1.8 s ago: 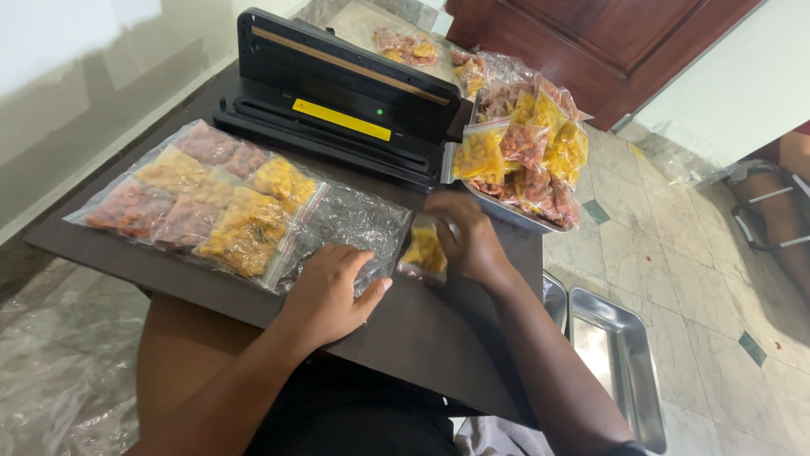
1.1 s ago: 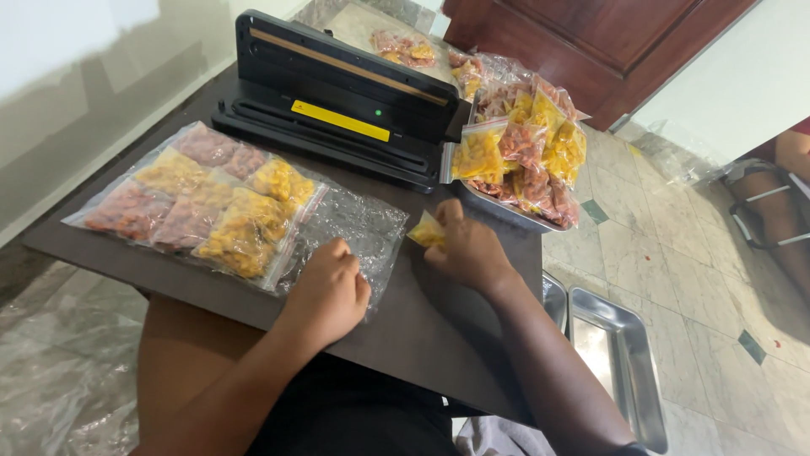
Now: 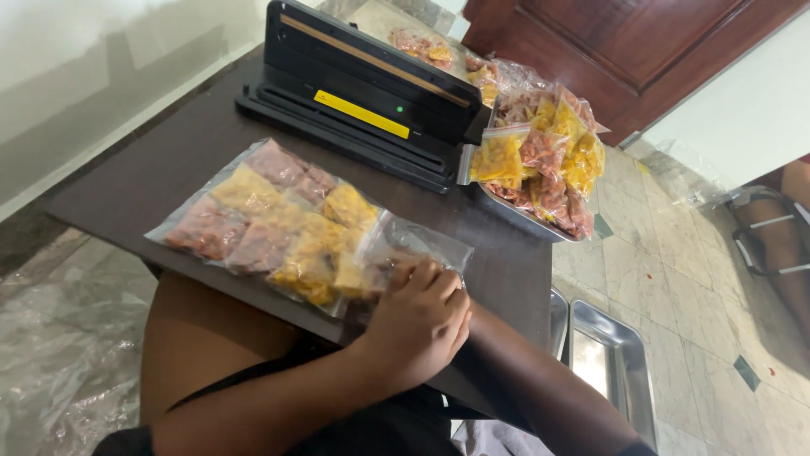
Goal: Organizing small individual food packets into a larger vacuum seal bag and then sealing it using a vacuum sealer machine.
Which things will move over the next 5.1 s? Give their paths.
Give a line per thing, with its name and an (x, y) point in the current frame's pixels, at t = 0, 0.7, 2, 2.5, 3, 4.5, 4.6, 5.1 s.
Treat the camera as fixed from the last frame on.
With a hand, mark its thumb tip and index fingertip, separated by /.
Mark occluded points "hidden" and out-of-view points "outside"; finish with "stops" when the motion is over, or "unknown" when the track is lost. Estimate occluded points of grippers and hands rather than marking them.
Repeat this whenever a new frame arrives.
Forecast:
large clear vacuum bag: (310, 238) (316, 244) (295, 222) (292, 223) (292, 223) (288, 218) (272, 218) (114, 297)
small yellow food packet: (358, 275) (358, 299) (356, 306) stops
small yellow food packet: (500, 155) (500, 155) (500, 155) (509, 161) (387, 205) (416, 240) (406, 242) (157, 308)
left hand: (464, 310)/(457, 303) (361, 322)/(352, 257) (357, 319)/(354, 262) (417, 297)/(413, 247) (391, 231)/(384, 207) (415, 262)/(398, 270) (404, 253)/(387, 265) (157, 314)/(147, 331)
right hand: (387, 282)/(383, 260) (388, 291)/(377, 276) (472, 198)/(500, 162) (491, 189)/(501, 179) (416, 264)/(439, 216) (429, 248)/(421, 236) (409, 253)/(403, 233) (174, 335)/(168, 310)

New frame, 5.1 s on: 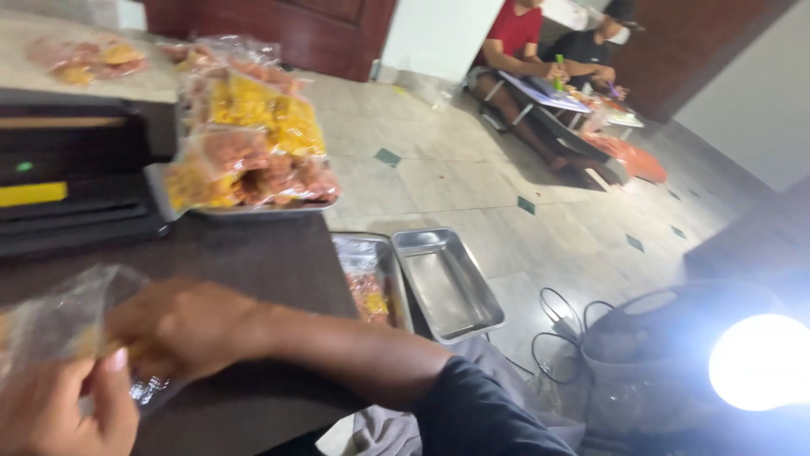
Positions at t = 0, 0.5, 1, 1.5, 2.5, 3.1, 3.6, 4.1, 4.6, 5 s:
large clear vacuum bag: (63, 336) (46, 371) (260, 277) (265, 277) (282, 274) (267, 262) (225, 243) (217, 241) stops
small yellow food packet: (108, 345) (221, 303) (312, 271) (308, 275) (323, 286) (318, 274) (281, 251) stops
small yellow food packet: (187, 187) (187, 187) (187, 187) (187, 187) (187, 187) (187, 187) (187, 187) (439, 175) (414, 251) (349, 302)
left hand: (110, 350)/(101, 368) (175, 356)/(168, 363) (420, 325)/(403, 331) (369, 343)/(361, 325) (270, 309)/(263, 262) (262, 305)/(253, 259) (217, 276)/(201, 225) (236, 279)/(229, 237) (287, 305)/(292, 274) (336, 310)/(333, 298)
right hand: (128, 371)/(120, 345) (50, 449)/(25, 448) (280, 310)/(269, 302) (344, 284)/(331, 265) (332, 318)/(329, 275) (334, 302)/(325, 252) (422, 221)/(429, 219) (431, 217)/(445, 192) (431, 235)/(435, 240) (363, 297)/(376, 247)

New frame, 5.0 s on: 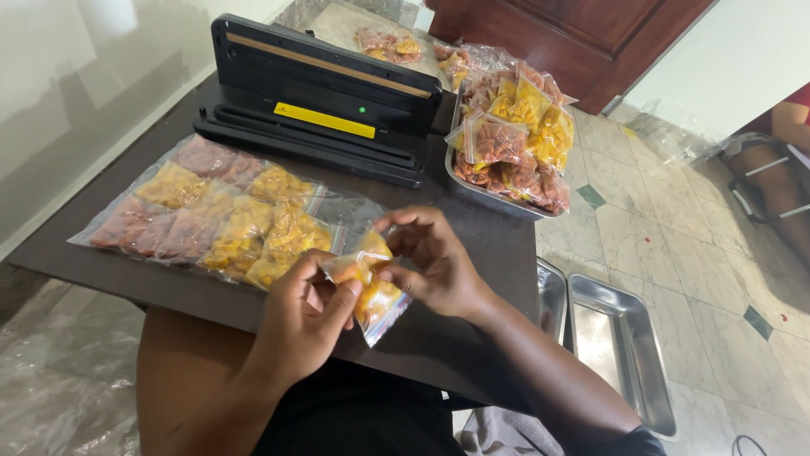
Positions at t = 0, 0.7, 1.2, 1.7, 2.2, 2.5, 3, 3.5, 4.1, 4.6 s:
large clear vacuum bag: (238, 225) (243, 225) (240, 226) (242, 224) (269, 244) (291, 258) (295, 258) (293, 259) (306, 261) (304, 259)
small yellow food packet: (370, 286) (429, 267) (394, 246) (398, 266) (348, 251) (352, 230) (352, 229) (349, 229) (340, 226) (340, 226)
left hand: (359, 289)/(355, 279) (410, 303)/(355, 294) (370, 286)/(355, 295) (380, 284)/(363, 299) (426, 315)/(400, 328) (461, 333)/(429, 346) (453, 324)/(426, 337) (441, 326)/(433, 328) (314, 285)/(319, 247) (317, 280)/(322, 246)
right hand: (385, 275)/(395, 225) (442, 245)/(437, 259) (425, 243)/(409, 250) (417, 252)/(405, 261) (379, 258)/(378, 264) (387, 233)/(372, 241) (380, 249)/(374, 229) (389, 248)/(382, 211) (375, 266)/(384, 252) (366, 268)/(379, 260)

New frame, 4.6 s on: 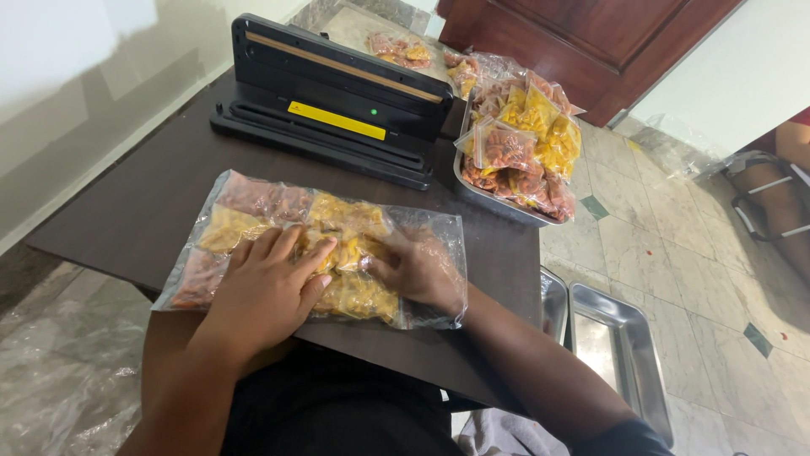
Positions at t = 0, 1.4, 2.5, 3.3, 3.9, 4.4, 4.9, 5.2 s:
large clear vacuum bag: (313, 256) (338, 287) (331, 288) (339, 288) (325, 288) (310, 228) (314, 225) (309, 219)
left hand: (325, 277)/(331, 244) (350, 311)/(343, 268) (368, 148)/(351, 152) (354, 123)/(333, 125) (347, 170)/(335, 177) (280, 116)/(280, 127) (335, 166)/(360, 127) (314, 131)/(295, 99)
right hand: (372, 268)/(386, 260) (449, 199)/(443, 194) (439, 207)/(439, 202) (337, 347)/(315, 293) (442, 204)/(443, 224) (412, 135)/(410, 153) (328, 136)/(335, 124) (353, 154)/(389, 139)

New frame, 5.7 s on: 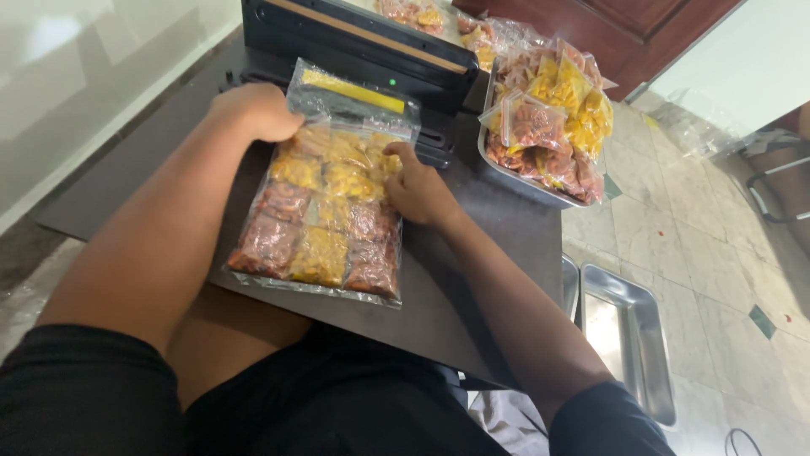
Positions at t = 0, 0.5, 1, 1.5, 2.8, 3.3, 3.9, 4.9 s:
large clear vacuum bag: (329, 193) (327, 197) (326, 202) (327, 204) (327, 206) (326, 205) (326, 205) (321, 210)
left hand: (301, 111)/(272, 109) (289, 89)/(276, 102) (294, 90)/(272, 113) (353, 127)/(345, 104) (341, 111)/(314, 88) (321, 92)/(290, 79) (293, 91)/(267, 116) (337, 112)/(331, 97)
right hand: (395, 177)/(387, 159) (403, 145)/(417, 117) (371, 183)/(383, 132) (393, 161)/(404, 133) (396, 157)/(416, 127) (356, 195)/(356, 164) (327, 262)/(309, 198) (389, 157)/(397, 130)

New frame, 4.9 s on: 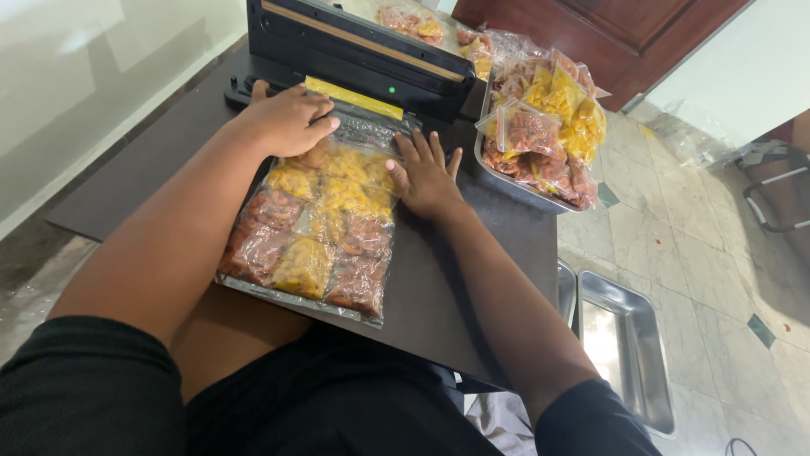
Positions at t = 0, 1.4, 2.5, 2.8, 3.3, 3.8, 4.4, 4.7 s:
left hand: (338, 117)/(333, 103) (322, 102)/(305, 93) (321, 101)/(305, 89) (302, 82)/(280, 93) (324, 112)/(321, 95) (326, 111)/(330, 73) (330, 129)/(325, 142) (330, 127)/(322, 146)
right hand: (389, 161)/(396, 136) (365, 137)/(403, 115) (389, 148)/(433, 113) (395, 154)/(413, 134) (387, 152)/(410, 117) (372, 164)/(368, 152) (402, 142)/(414, 115) (386, 146)/(405, 127)

